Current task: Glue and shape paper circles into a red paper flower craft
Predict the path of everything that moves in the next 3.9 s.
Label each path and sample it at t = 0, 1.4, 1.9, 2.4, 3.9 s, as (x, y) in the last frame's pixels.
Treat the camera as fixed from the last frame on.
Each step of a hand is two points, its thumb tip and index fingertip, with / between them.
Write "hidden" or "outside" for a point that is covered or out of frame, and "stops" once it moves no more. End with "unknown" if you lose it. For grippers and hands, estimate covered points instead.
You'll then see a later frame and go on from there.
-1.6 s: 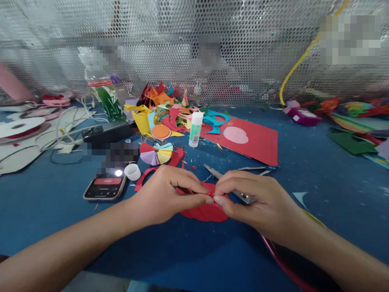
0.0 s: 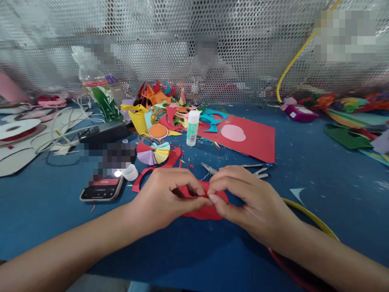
small folded red paper circle: (206, 196) (210, 187) (209, 187) (204, 191) (208, 181)
left hand: (209, 200)/(203, 199) (204, 191)/(206, 190) (206, 190)/(203, 186) (206, 197)/(197, 196) (203, 189)/(199, 176)
right hand: (212, 191)/(211, 199) (211, 191)/(213, 196) (211, 190)/(212, 196) (209, 192)/(209, 203) (221, 183)/(213, 186)

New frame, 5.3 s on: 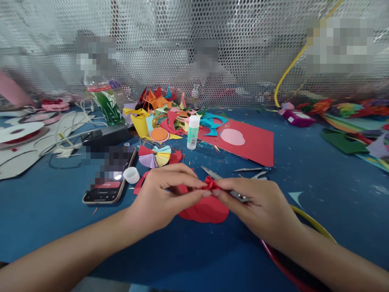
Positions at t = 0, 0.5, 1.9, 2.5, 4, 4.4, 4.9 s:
small folded red paper circle: (209, 184) (206, 192) (214, 195) (210, 192) (209, 198) (209, 197) (208, 191)
left hand: (209, 191)/(210, 190) (211, 201)/(201, 197) (206, 203)/(213, 201) (208, 199)/(211, 187) (205, 195)/(209, 194) (200, 196)/(206, 193) (198, 194)/(206, 193)
right hand: (215, 189)/(208, 193) (220, 201)/(210, 207) (219, 198)/(210, 196) (218, 195)/(213, 196) (218, 191)/(208, 192) (215, 195)/(206, 194) (216, 192)/(209, 193)

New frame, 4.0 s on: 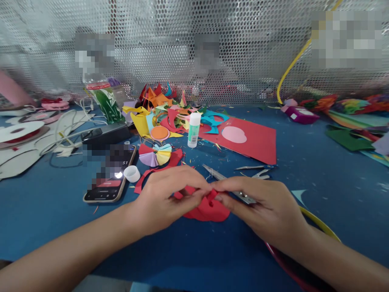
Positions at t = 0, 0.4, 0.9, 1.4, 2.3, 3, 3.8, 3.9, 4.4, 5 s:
small folded red paper circle: (211, 196) (210, 196) (209, 190) (212, 195) (215, 201) (214, 192) (207, 192) (207, 192) (196, 185) (207, 191)
left hand: (206, 193)/(211, 192) (202, 195)/(208, 191) (200, 192)/(207, 192) (202, 193)/(211, 195) (208, 201)/(213, 208) (216, 211)/(213, 196) (212, 199)/(205, 197) (213, 202)/(204, 199) (210, 187)/(196, 175) (210, 199)/(208, 189)
right hand: (219, 190)/(209, 190) (217, 193)/(208, 192) (217, 190)/(211, 191) (218, 193)/(210, 193) (216, 198)/(212, 205) (217, 191)/(213, 194) (219, 197)/(205, 198) (219, 197)/(205, 201) (217, 196)/(203, 182) (209, 194)/(203, 191)

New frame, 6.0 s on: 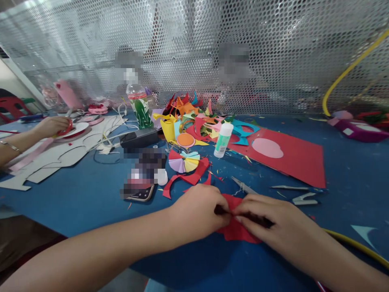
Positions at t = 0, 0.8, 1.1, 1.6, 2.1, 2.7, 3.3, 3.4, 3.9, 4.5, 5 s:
small folded red paper circle: (233, 222) (236, 225) (238, 227) (239, 227) (239, 224) (237, 217) (238, 206) (241, 207) (247, 198) (248, 201) (243, 204)
left hand: (227, 216)/(228, 220) (226, 222)/(229, 229) (236, 223)/(228, 223) (230, 222)/(231, 228) (228, 223)/(226, 232) (231, 215)/(232, 219) (236, 204)/(240, 211) (237, 207)/(241, 214) (245, 200)/(248, 201) (247, 202)/(253, 204) (245, 209)/(242, 208)
right hand: (240, 213)/(234, 219) (249, 211)/(236, 220) (247, 215)/(237, 219) (248, 215)/(234, 220) (253, 211)/(243, 215) (242, 213)/(240, 217) (246, 203)/(241, 208) (250, 203)/(242, 210) (255, 197)/(251, 203) (255, 204)/(255, 211) (251, 207)/(247, 214)

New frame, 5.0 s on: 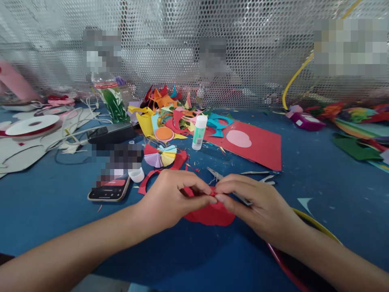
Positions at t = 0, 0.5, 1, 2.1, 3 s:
small folded red paper circle: (213, 194) (211, 191) (210, 191) (206, 192) (219, 182)
left hand: (214, 199)/(212, 198) (216, 195)/(211, 195) (213, 197)/(207, 189) (218, 204)/(212, 183) (141, 131)/(133, 121)
right hand: (219, 196)/(216, 203) (217, 193)/(217, 200) (215, 195)/(217, 205) (218, 190)/(215, 197) (222, 182)/(221, 188)

